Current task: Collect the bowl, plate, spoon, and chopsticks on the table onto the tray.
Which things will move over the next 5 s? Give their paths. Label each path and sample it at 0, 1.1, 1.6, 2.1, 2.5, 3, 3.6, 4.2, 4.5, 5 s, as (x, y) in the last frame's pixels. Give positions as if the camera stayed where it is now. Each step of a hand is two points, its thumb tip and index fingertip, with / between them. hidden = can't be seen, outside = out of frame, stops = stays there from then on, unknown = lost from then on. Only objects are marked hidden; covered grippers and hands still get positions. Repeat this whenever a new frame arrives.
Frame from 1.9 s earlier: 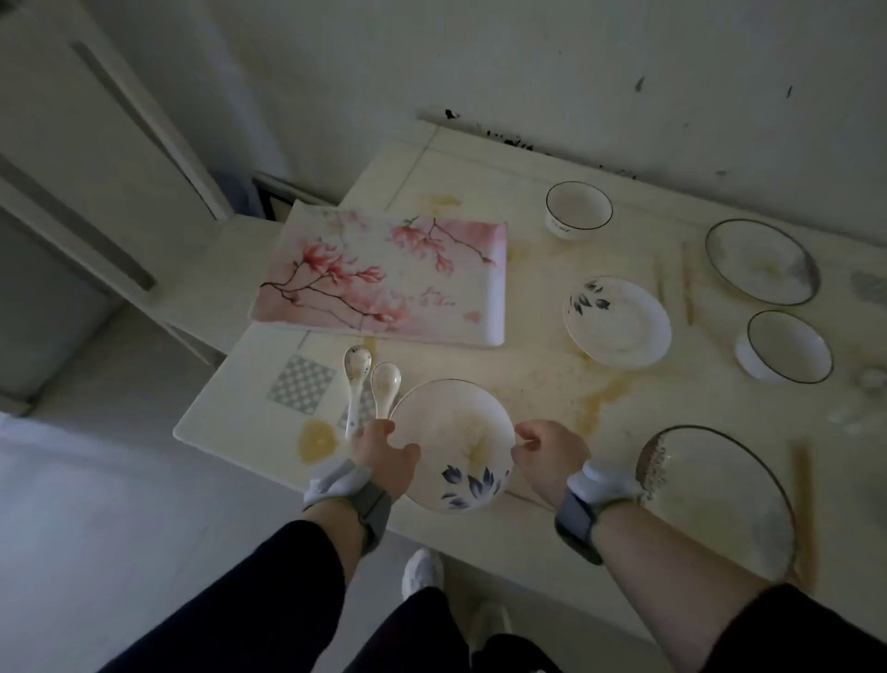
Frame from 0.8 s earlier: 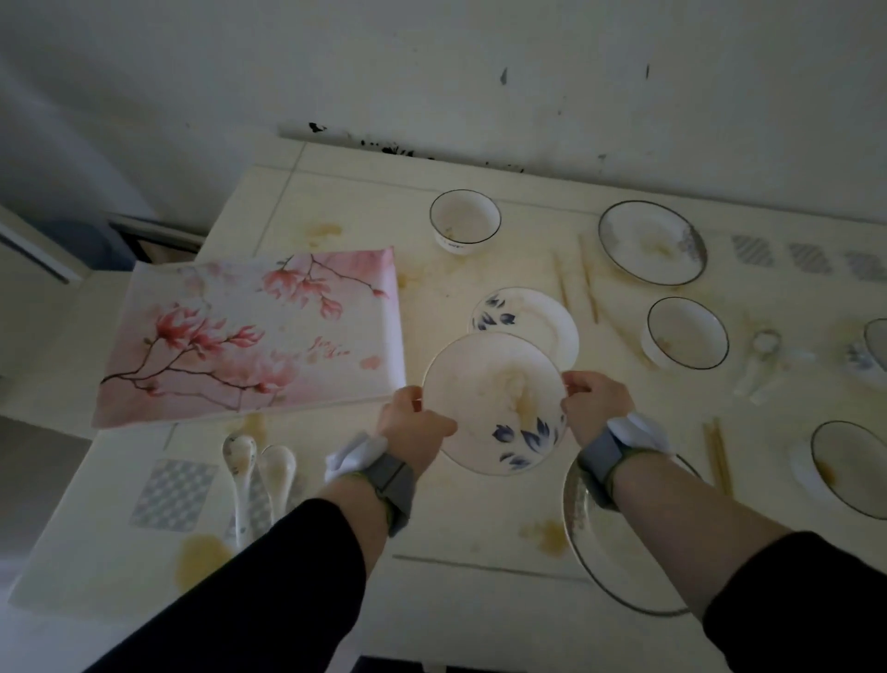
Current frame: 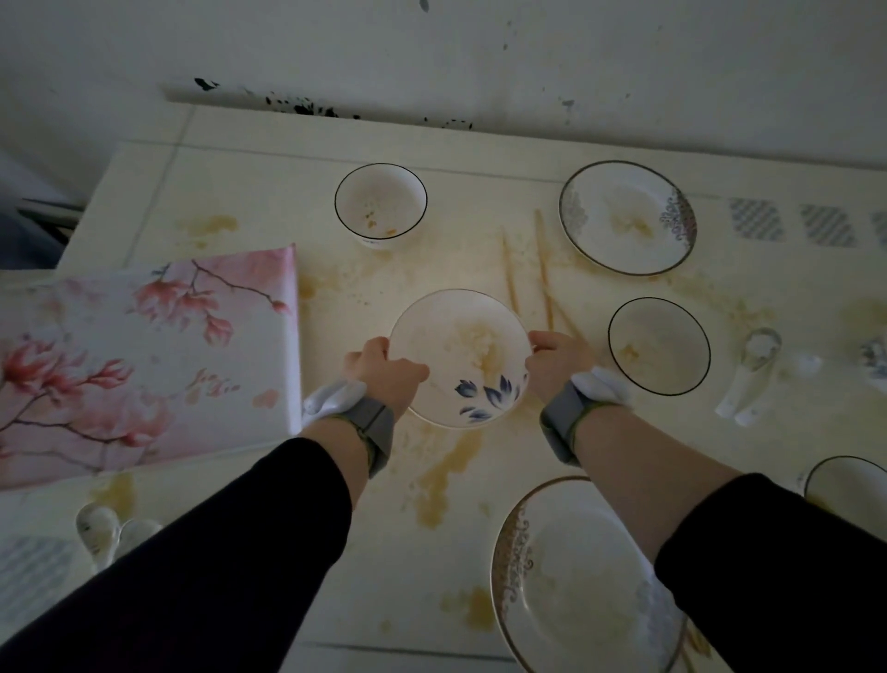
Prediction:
large white plate with blue leaves: (459, 358) (538, 478) (581, 566) stops
gold-rimmed patterned plate: (588, 583) (588, 583) outside (578, 581) (569, 568) stops
gold-rimmed patterned plate: (628, 218) (628, 218) (628, 218) (628, 218) (628, 218) (628, 218) (630, 211) (526, 319) (446, 454) (379, 558)
left hand: (419, 361)/(392, 345) (445, 501)/(467, 482) (496, 581)/(511, 588) (503, 571)/(498, 560) (572, 445)/(570, 441) (601, 318)/(597, 319) (584, 316)/(585, 319) (464, 383)/(474, 387) (381, 516)/(383, 508) (322, 635)/(328, 608)
right hand: (529, 359)/(514, 338) (629, 491)/(619, 465) (675, 569)/(661, 544) (695, 550)/(663, 533) (703, 433)/(685, 419) (691, 269)/(707, 271) (652, 251)/(651, 248) (591, 377)/(586, 371) (523, 507)/(527, 519) (530, 588)/(525, 586)

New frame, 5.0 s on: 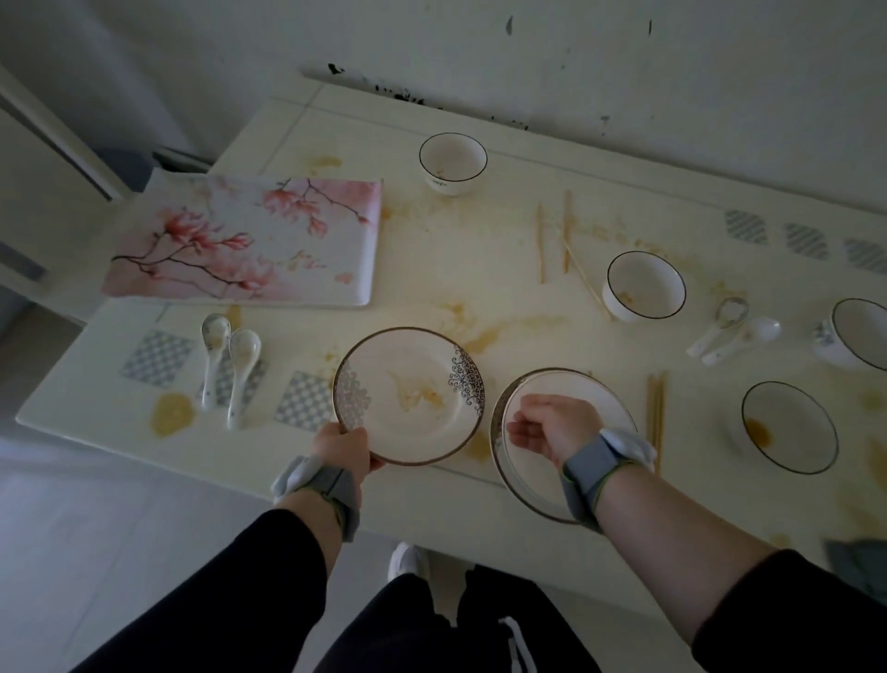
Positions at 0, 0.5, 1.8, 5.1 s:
large white plate with blue leaves: (565, 441) (565, 441) (541, 430) (233, 251)
gold-rimmed patterned plate: (557, 448) (557, 448) (535, 435) (252, 268)
gold-rimmed patterned plate: (409, 395) (409, 398) (412, 391) (256, 274)
left hand: (360, 433)/(364, 424) (362, 439)/(358, 440) (479, 440)/(468, 429) unknown
right hand: (520, 409)/(517, 401) (540, 428)/(537, 415) (605, 410)/(597, 416) (261, 231)/(279, 236)

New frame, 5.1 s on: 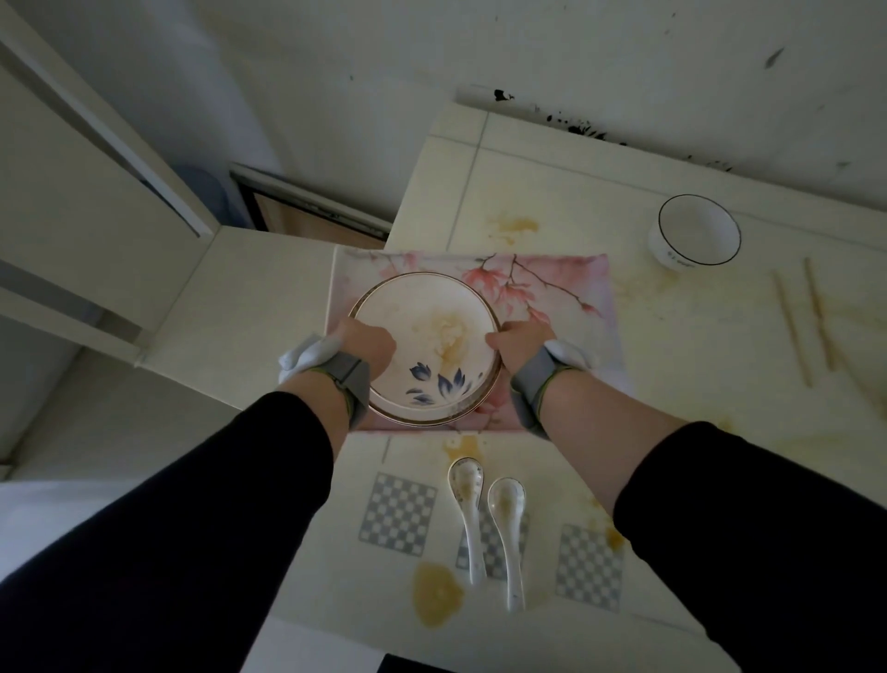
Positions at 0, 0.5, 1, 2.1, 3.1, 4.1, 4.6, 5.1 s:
gold-rimmed patterned plate: (424, 354) (406, 350) (406, 350) (406, 350) (406, 350) (406, 350) hidden hidden
black-rimmed bowl with crumbs: (697, 232) (697, 232) (697, 232) (773, 279) (879, 528) outside stops
right hand: (488, 336)/(493, 333) (615, 377)/(616, 364) (786, 376)/(777, 359) outside/(852, 395) outside outside outside outside

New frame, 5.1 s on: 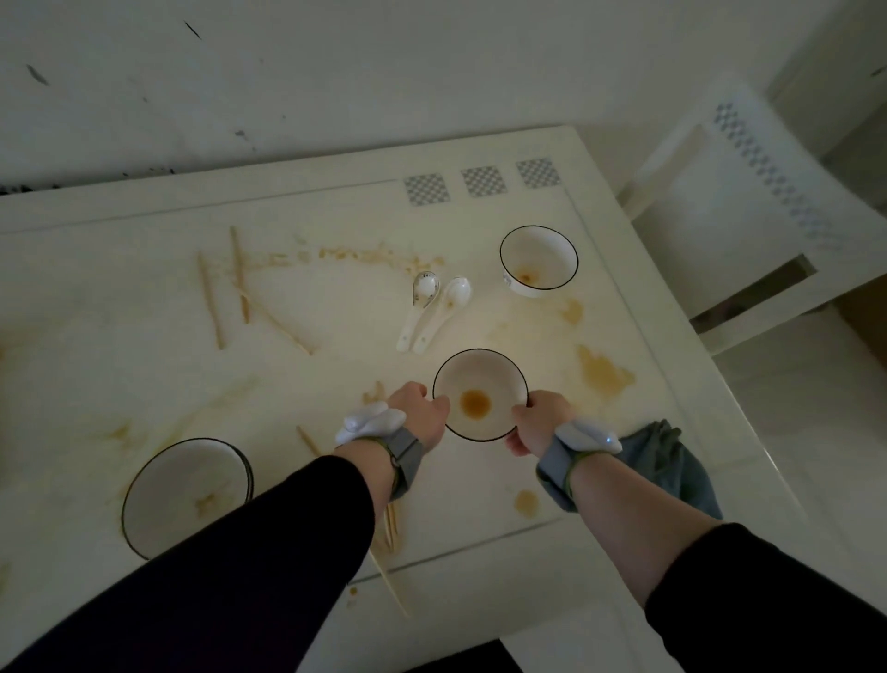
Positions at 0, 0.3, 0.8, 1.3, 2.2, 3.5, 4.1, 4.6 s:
black-rimmed bowl with sauce spot: (480, 394) (478, 365) (463, 318) (420, 332) (165, 496) hidden hidden hidden
black-rimmed bowl with leaf motif: (538, 261) (538, 261) (540, 258) (497, 265) (217, 419) (189, 494) (16, 477) outside
left hand: (446, 393)/(423, 388) (436, 374)/(441, 386) (420, 334)/(429, 338) (377, 354)/(391, 361) (123, 515)/(124, 531) (124, 490)/(141, 539) outside outside
right hand: (524, 418)/(511, 417) (522, 372)/(514, 386) (539, 281)/(528, 301) (507, 308)/(494, 310) (252, 472)/(222, 487) (226, 493)/(237, 495) (88, 472)/(70, 484) outside

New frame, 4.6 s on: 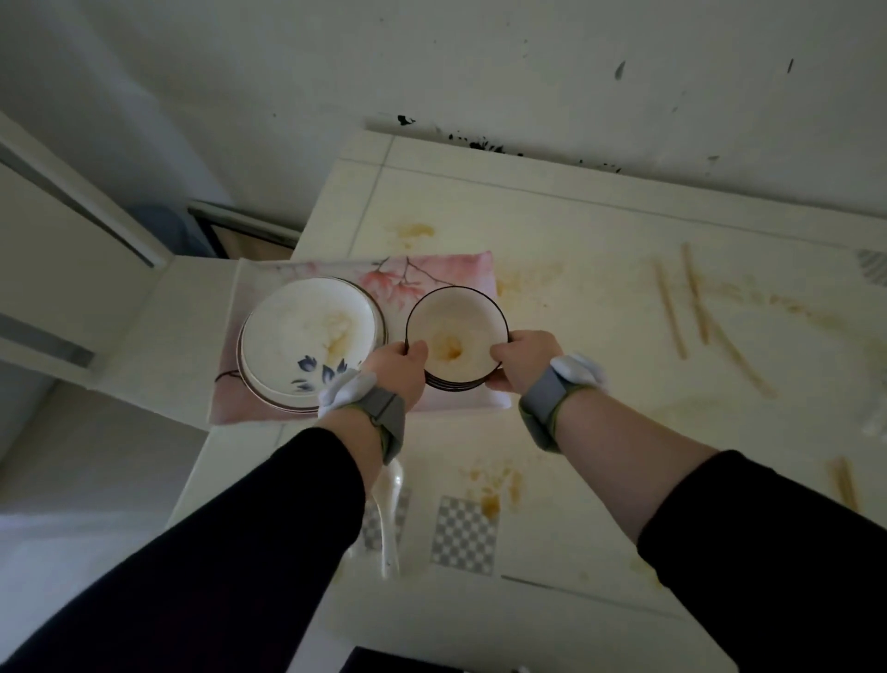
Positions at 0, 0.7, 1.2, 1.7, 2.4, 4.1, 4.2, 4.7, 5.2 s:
patterned white ceramic spoon: (366, 507) (366, 507) (352, 491) (373, 475) (428, 342) hidden hidden hidden hidden
white ceramic spoon: (388, 509) (388, 509) (388, 497) (403, 474) (461, 349) hidden hidden hidden hidden
left hand: (418, 339)/(423, 359) (362, 455)/(350, 444) (374, 515)/(365, 519) (370, 488)/(374, 502) (435, 360)/(431, 382) outside outside/(886, 422) (876, 407)/(849, 395) (868, 408)/outside
right hand: (489, 354)/(486, 348) (437, 446)/(439, 457) (380, 519)/(393, 512) (401, 491)/(405, 504) (462, 357)/(467, 381) outside outside outside outside

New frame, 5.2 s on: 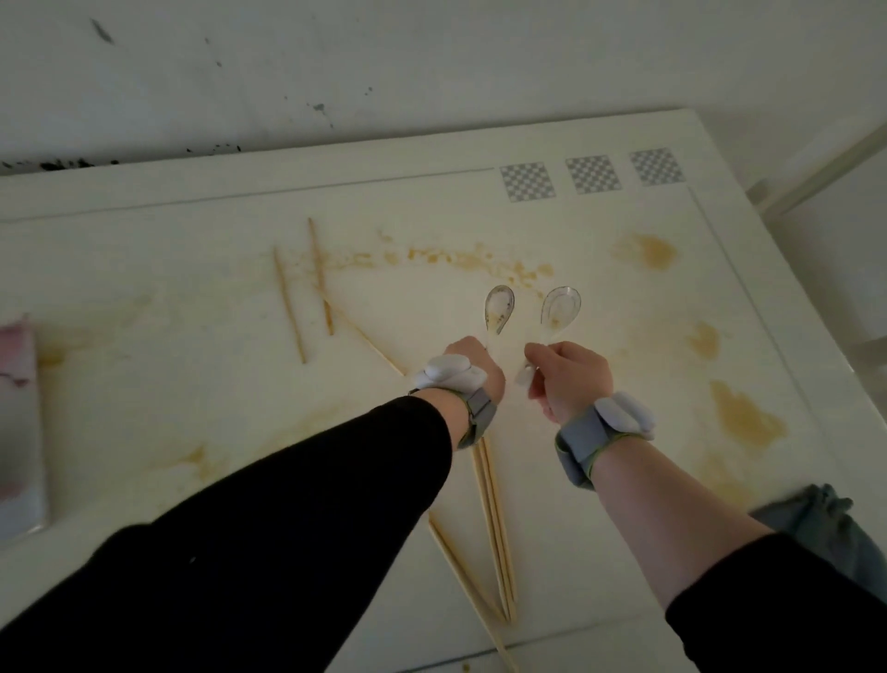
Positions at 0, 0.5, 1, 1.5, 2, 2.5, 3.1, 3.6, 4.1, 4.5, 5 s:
ceramic spoon with dark patterned rim: (495, 323) (188, 383) outside outside outside stops
plain white ceramic spoon: (552, 326) (247, 383) outside outside outside stops
bunch of wooden chopsticks: (492, 531) (492, 531) (492, 531) (492, 531) (492, 531) (492, 531) (479, 518) (474, 542) (435, 515) (340, 457) (237, 370)
left hand: (481, 360)/(484, 365) (202, 434)/(209, 444) outside outside outside outside (329, 595)/(331, 588) (400, 581)/(401, 580) (393, 534)/(383, 522) (342, 447)/(348, 455) (232, 366)/(244, 365)
right hand: (526, 350)/(527, 372) (248, 425)/(254, 454) outside outside outside (37, 579)/(30, 578) (450, 574)/(492, 532) (478, 582)/(505, 572) (451, 563)/(455, 577) (365, 501)/(372, 523) (356, 371)/(367, 354)

